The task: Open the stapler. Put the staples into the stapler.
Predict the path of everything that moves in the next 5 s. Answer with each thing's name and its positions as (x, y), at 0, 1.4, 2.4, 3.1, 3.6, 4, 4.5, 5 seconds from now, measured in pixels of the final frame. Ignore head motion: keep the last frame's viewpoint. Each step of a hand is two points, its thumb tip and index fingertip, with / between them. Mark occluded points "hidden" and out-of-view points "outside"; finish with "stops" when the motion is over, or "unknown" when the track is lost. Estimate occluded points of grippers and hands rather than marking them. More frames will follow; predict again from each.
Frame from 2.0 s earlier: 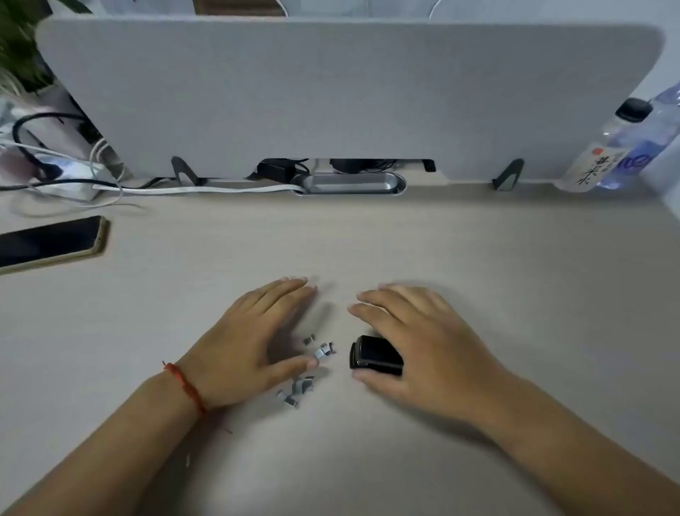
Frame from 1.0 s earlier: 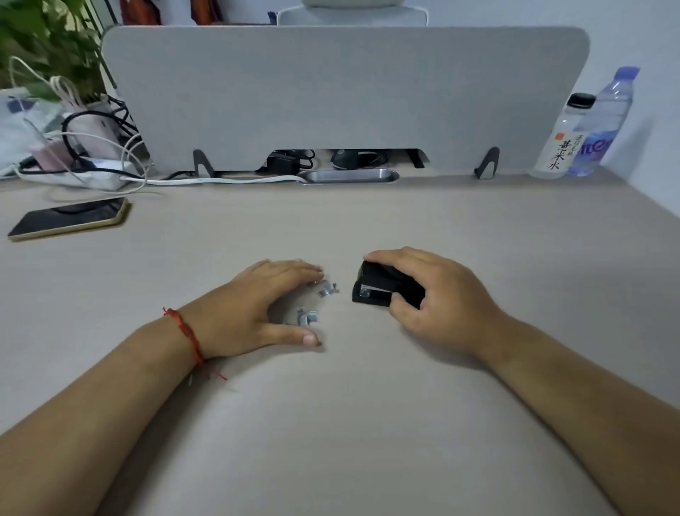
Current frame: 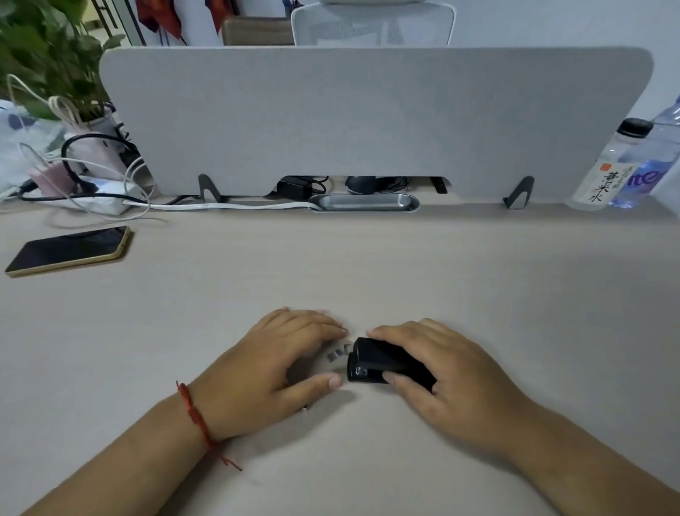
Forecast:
black stapler: (389, 363) (396, 366) (412, 352) (414, 363) (412, 368) (414, 375) stops
left hand: (339, 374)/(344, 334) (353, 373)/(342, 363) (345, 368)/(334, 364) (346, 364)/(347, 358) (345, 368)/(347, 346) (323, 356)/(343, 336) (331, 357)/(343, 352) (300, 343)/(329, 339)
right hand: (391, 372)/(374, 332) (408, 354)/(399, 333) (470, 296)/(489, 280) (439, 322)/(425, 315) (390, 381)/(392, 333) (393, 382)/(393, 361) (395, 383)/(389, 355) (397, 394)/(393, 351)

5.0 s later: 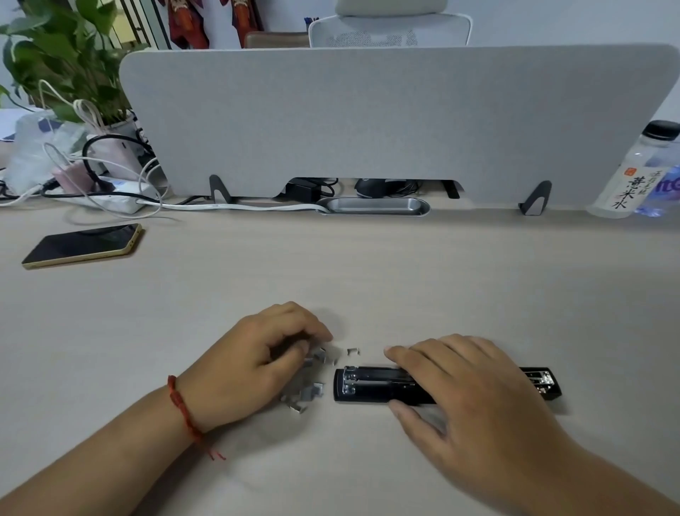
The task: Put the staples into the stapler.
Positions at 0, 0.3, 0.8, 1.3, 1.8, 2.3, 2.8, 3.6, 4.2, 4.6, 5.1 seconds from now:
short silver staple strip: hidden hidden hidden hidden (298, 335) (354, 364) (355, 372) (352, 373) (383, 374) (403, 374) (403, 374)
left hand: (298, 343)/(327, 340) (331, 365)/(343, 357) (326, 340)/(324, 333) (332, 336)/(334, 323) (328, 331)/(332, 323) (350, 367)/(354, 349) (351, 376)/(352, 361) (343, 390)/(346, 350) (358, 380)/(400, 368) (288, 349)/(315, 331) (306, 368)/(326, 350)
right hand: (396, 401)/(394, 355) (396, 399)/(395, 357) (395, 399)/(394, 358) (396, 399)/(394, 356) (395, 399)/(393, 358) (396, 399)/(394, 360) (395, 401)/(393, 360) (397, 400)/(394, 359) (395, 400)/(394, 362) (423, 401)/(420, 355) (427, 401)/(423, 381)

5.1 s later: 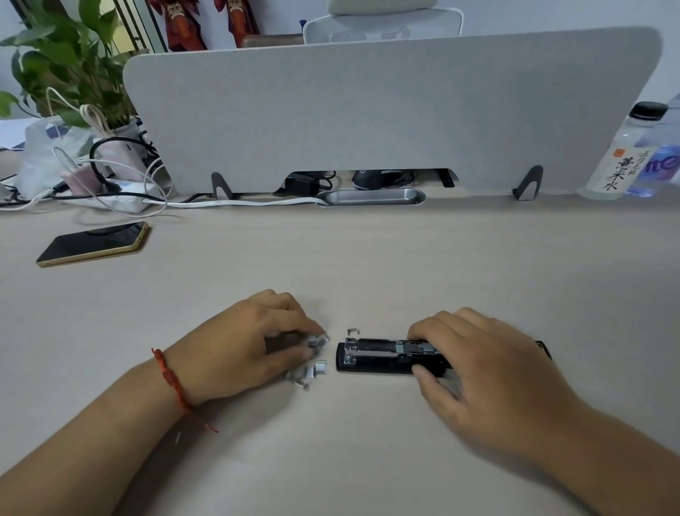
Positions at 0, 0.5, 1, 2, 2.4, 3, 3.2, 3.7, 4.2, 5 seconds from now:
short silver staple strip: (314, 342) (318, 319) (340, 333) (317, 313) (309, 307) (318, 311) (323, 310) (354, 334) (354, 341) (355, 344)
left hand: (308, 347)/(327, 330) (314, 325)/(323, 309) (328, 335)/(343, 322) (301, 304)/(303, 304) (299, 314)/(314, 302) (314, 319)/(318, 295) (315, 314)/(321, 312) (346, 335)/(349, 334) (343, 342)/(350, 339) (338, 350)/(352, 339)

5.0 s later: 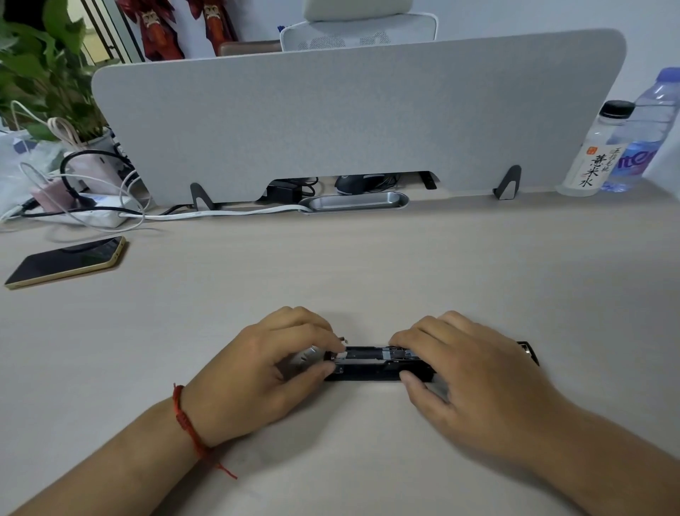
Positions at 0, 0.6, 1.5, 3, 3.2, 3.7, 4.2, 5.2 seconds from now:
short silver staple strip: (342, 354) hidden hidden (364, 352) (369, 351) (358, 347) (346, 343) (296, 305)
left hand: (325, 362)/(339, 349) (342, 362)/(346, 360) (352, 364)/(350, 363) (345, 361)/(358, 351) (342, 361)/(360, 352) (346, 355)/(351, 343) (338, 346)/(346, 316) (306, 312)/(307, 284)
right hand: (407, 374)/(396, 354) (406, 374)/(397, 353) (406, 371)/(389, 349) (404, 367)/(383, 338) (402, 370)/(387, 350) (401, 364)/(379, 336) (403, 367)/(376, 331) (398, 376)/(391, 345)

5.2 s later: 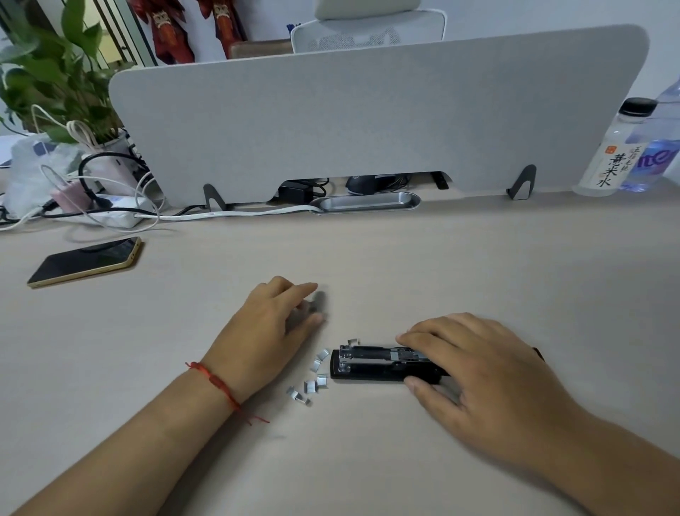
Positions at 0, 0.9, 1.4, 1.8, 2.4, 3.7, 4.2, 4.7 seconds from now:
short silver staple strip: (309, 306) (295, 318) (285, 326) (299, 324) (327, 341) (346, 352) (400, 355) (400, 355)
left hand: (319, 314)/(319, 286) (325, 322)/(321, 316) (314, 321)/(324, 311) (328, 331)/(330, 318) (336, 350)/(330, 332) (341, 360)/(340, 329) (314, 347)/(328, 336) (308, 363)/(352, 354)
right hand: (412, 378)/(405, 347) (415, 378)/(402, 346) (415, 379)/(403, 347) (424, 370)/(402, 340) stops

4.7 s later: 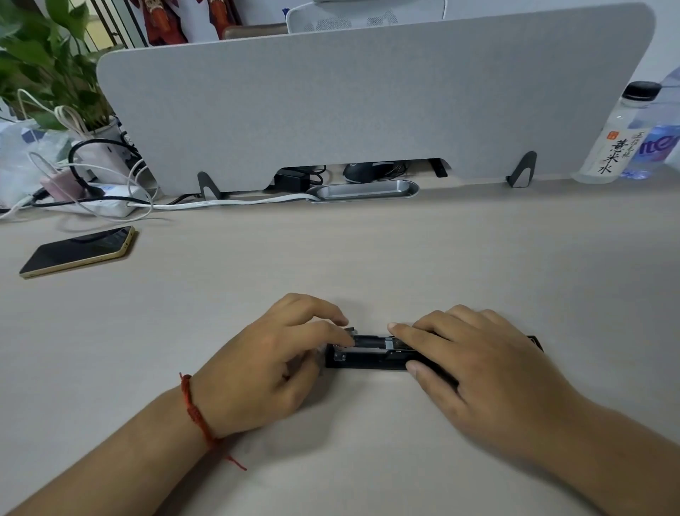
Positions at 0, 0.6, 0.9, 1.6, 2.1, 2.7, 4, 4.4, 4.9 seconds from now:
short silver staple strip: (307, 375) (307, 375) (307, 375) (307, 375) hidden hidden (311, 315) (309, 320) (298, 312)
left hand: (304, 351)/(349, 342) (317, 343)/(355, 324) (274, 348)/(310, 331) (309, 402)/(303, 367) (306, 347)/(313, 336) (296, 318)/(296, 314) (303, 323)/(315, 308) (300, 327)/(312, 314) (292, 320)/(305, 300)
right hand: (418, 360)/(396, 329) (415, 361)/(396, 327) (415, 361)/(406, 304) (415, 361)/(403, 310) (415, 362)/(403, 314) (414, 363)/(405, 329) (415, 362)/(404, 333) stops

